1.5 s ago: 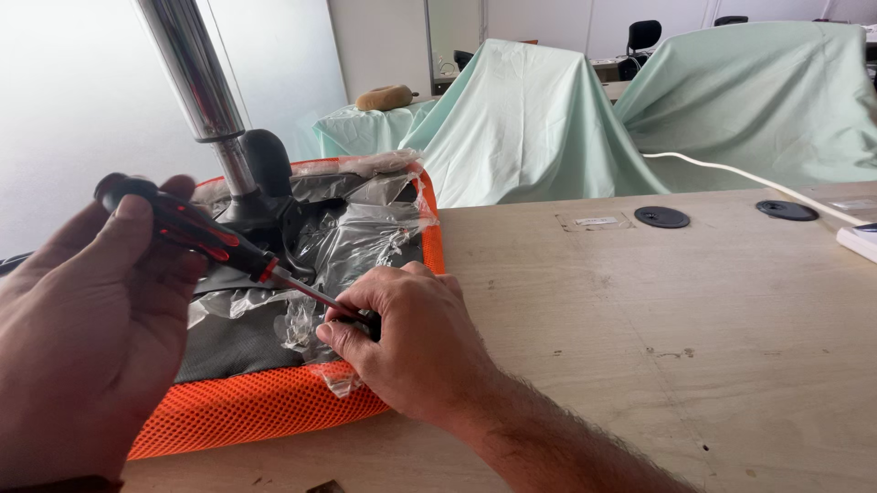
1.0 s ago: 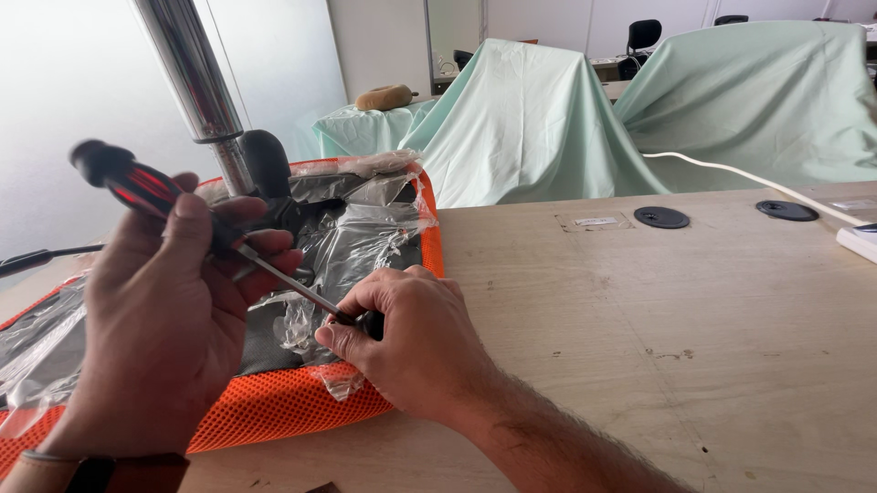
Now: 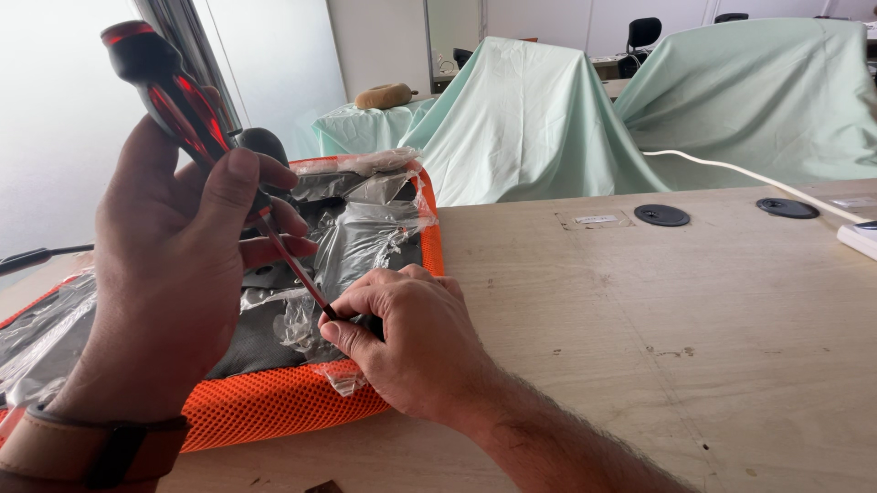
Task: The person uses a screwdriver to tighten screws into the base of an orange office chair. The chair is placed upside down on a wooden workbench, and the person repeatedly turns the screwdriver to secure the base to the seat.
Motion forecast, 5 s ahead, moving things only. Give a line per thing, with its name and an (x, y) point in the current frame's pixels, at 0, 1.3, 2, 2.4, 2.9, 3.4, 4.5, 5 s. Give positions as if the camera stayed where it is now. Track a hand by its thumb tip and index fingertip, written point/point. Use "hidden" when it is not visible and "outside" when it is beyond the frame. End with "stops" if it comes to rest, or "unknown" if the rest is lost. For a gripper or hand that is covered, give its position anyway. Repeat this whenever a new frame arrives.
red and black screwdriver: (223, 164) (244, 157) (229, 174) (246, 167) (216, 187) (219, 178) (228, 173) (266, 181)
left hand: (242, 155)/(234, 128) (280, 157)/(239, 118) (303, 157)/(254, 151) (213, 110)/outside (207, 107)/(124, 20) (215, 55)/(152, 22) (204, 65)/(169, 31) (249, 84)/(244, 68)
right hand: (324, 333)/(331, 332) (322, 334)/(336, 329) (311, 330)/(331, 325) (313, 315)/(315, 311) (295, 328)/(311, 314) (291, 342)/(307, 311) (307, 328)/(315, 318) (303, 335)/(333, 300)

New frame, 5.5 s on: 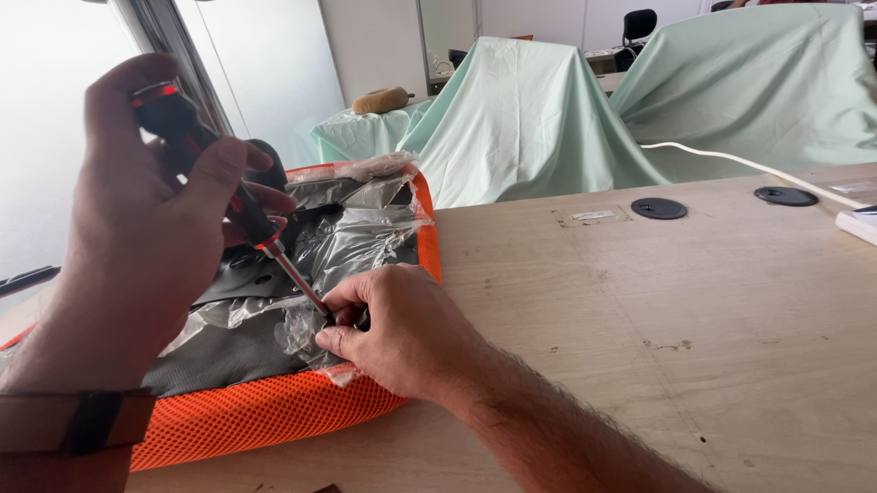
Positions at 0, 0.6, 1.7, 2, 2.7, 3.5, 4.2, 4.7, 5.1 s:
red and black screwdriver: (238, 201) (165, 305) (153, 303) (155, 299) (160, 304) (162, 305) stops
small metal screw: (332, 320) (348, 316) (308, 259) (333, 324) (337, 326) (337, 324) (324, 327) (313, 330) (333, 328)
left hand: (226, 151)/(174, 73) (96, 278)/(109, 280) (68, 275)/(90, 277) (70, 273)/(95, 276) (84, 269)/(81, 270) (90, 266)/(77, 270) (99, 261)/(73, 267) (99, 264)/(77, 271) (97, 263)/(71, 268)
right hand: (317, 340)/(322, 322) (346, 322)/(341, 318) (295, 267)/(291, 259) (331, 337)/(330, 332) (337, 339)/(330, 328) (333, 338)/(339, 330) (320, 342)/(329, 332) (307, 349)/(305, 329) (320, 340)/(318, 322)

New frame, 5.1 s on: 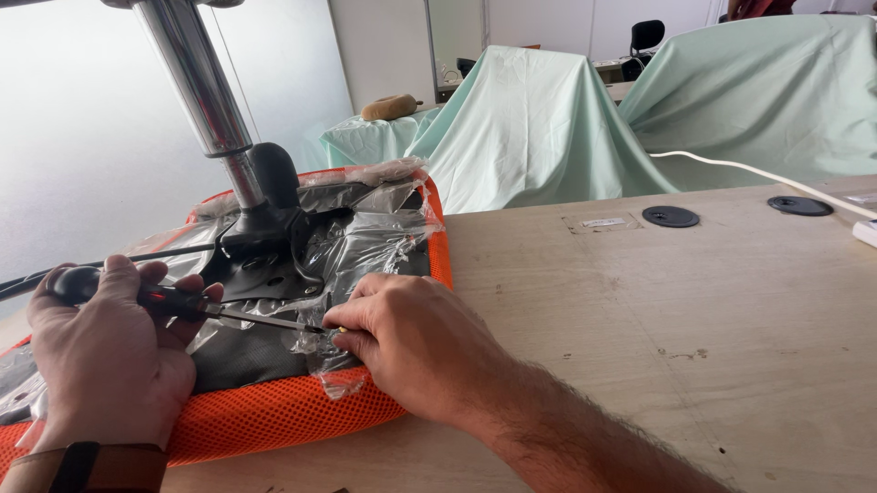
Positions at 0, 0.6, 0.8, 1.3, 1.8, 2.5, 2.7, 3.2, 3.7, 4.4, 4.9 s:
red and black screwdriver: (178, 303) (164, 286) (149, 199) (198, 172) (218, 190) (249, 200) (240, 188) (243, 183) (278, 164) (251, 175) (239, 178)
left hand: (109, 262)/(83, 266) (95, 226)/(75, 237) (63, 129)/(123, 148) (159, 97)/outside (189, 125)/(88, 31) (234, 131)/(132, 42) (221, 121)/(117, 19) (224, 107)/(141, 0) (271, 102)/(246, 17) (240, 96)/(172, 27) (232, 100)/(178, 30)

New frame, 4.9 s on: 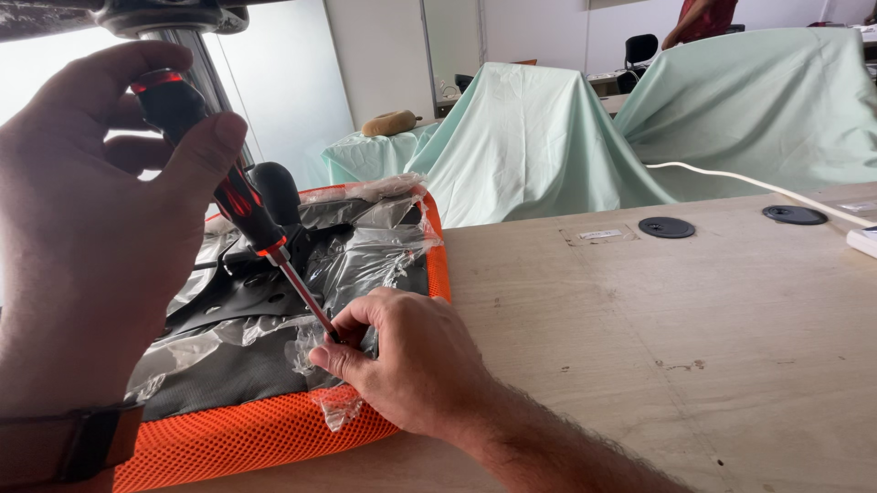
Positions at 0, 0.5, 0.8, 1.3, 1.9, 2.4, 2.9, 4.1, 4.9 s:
red and black screwdriver: (240, 200) (246, 204) (258, 199) (262, 199) (275, 194) (266, 205) (265, 203) (249, 201) (276, 195)
left hand: (233, 125)/(180, 59) (245, 139)/(174, 70) (229, 132)/(188, 57) (230, 136)/(196, 73) (268, 129)/(222, 47) (260, 124)/(199, 43) (267, 141)/(203, 62) (213, 124)/(186, 63) (238, 133)/(207, 56)
right hand: (311, 356)/(336, 348) (312, 362)/(355, 349) (320, 351)/(331, 343) (316, 364)/(358, 347) (318, 362)/(346, 343) (317, 362)/(348, 348) (326, 355)/(334, 341) (316, 345)/(321, 335) (305, 352)/(340, 344)

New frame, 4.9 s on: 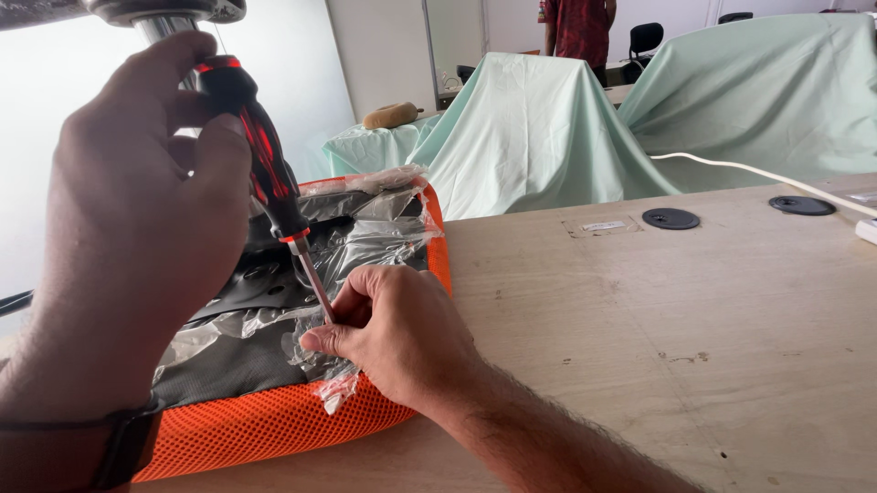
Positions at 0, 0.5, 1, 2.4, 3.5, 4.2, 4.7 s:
red and black screwdriver: (275, 185) (257, 204) (239, 205) (247, 206) (269, 204) stops
left hand: (237, 122)/(204, 45) (234, 133)/(196, 66) (210, 141)/(172, 67) (245, 130)/(165, 45) (256, 137)/(193, 52) (254, 136)/(183, 48) (247, 142)/(185, 59)
right hand: (307, 343)/(341, 335) (312, 334)/(313, 331) (313, 338)/(313, 339) (308, 331)/(327, 325) (312, 332)/(340, 324) (300, 312)/(298, 295) (299, 307)/(298, 294)

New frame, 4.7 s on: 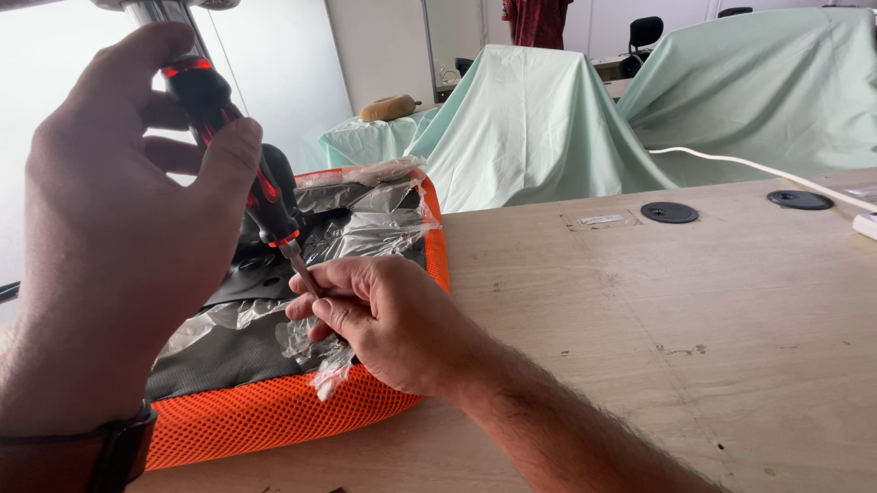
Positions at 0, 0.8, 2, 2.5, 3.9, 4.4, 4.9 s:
red and black screwdriver: (263, 197) (263, 207) (263, 203) (246, 210) (236, 221) (273, 208) (263, 200)
left hand: (244, 131)/(179, 45) (253, 133)/(175, 45) (213, 117)/(185, 38) (227, 122)/(161, 32) (233, 112)/(180, 99) (263, 110)/(238, 43) (250, 120)/(221, 55)
right hand: (297, 301)/(296, 288) (300, 334)/(338, 304) (309, 330)/(309, 316) (317, 346)/(322, 326) (314, 334)/(308, 323) (308, 320)/(328, 317) (304, 324)/(309, 309)

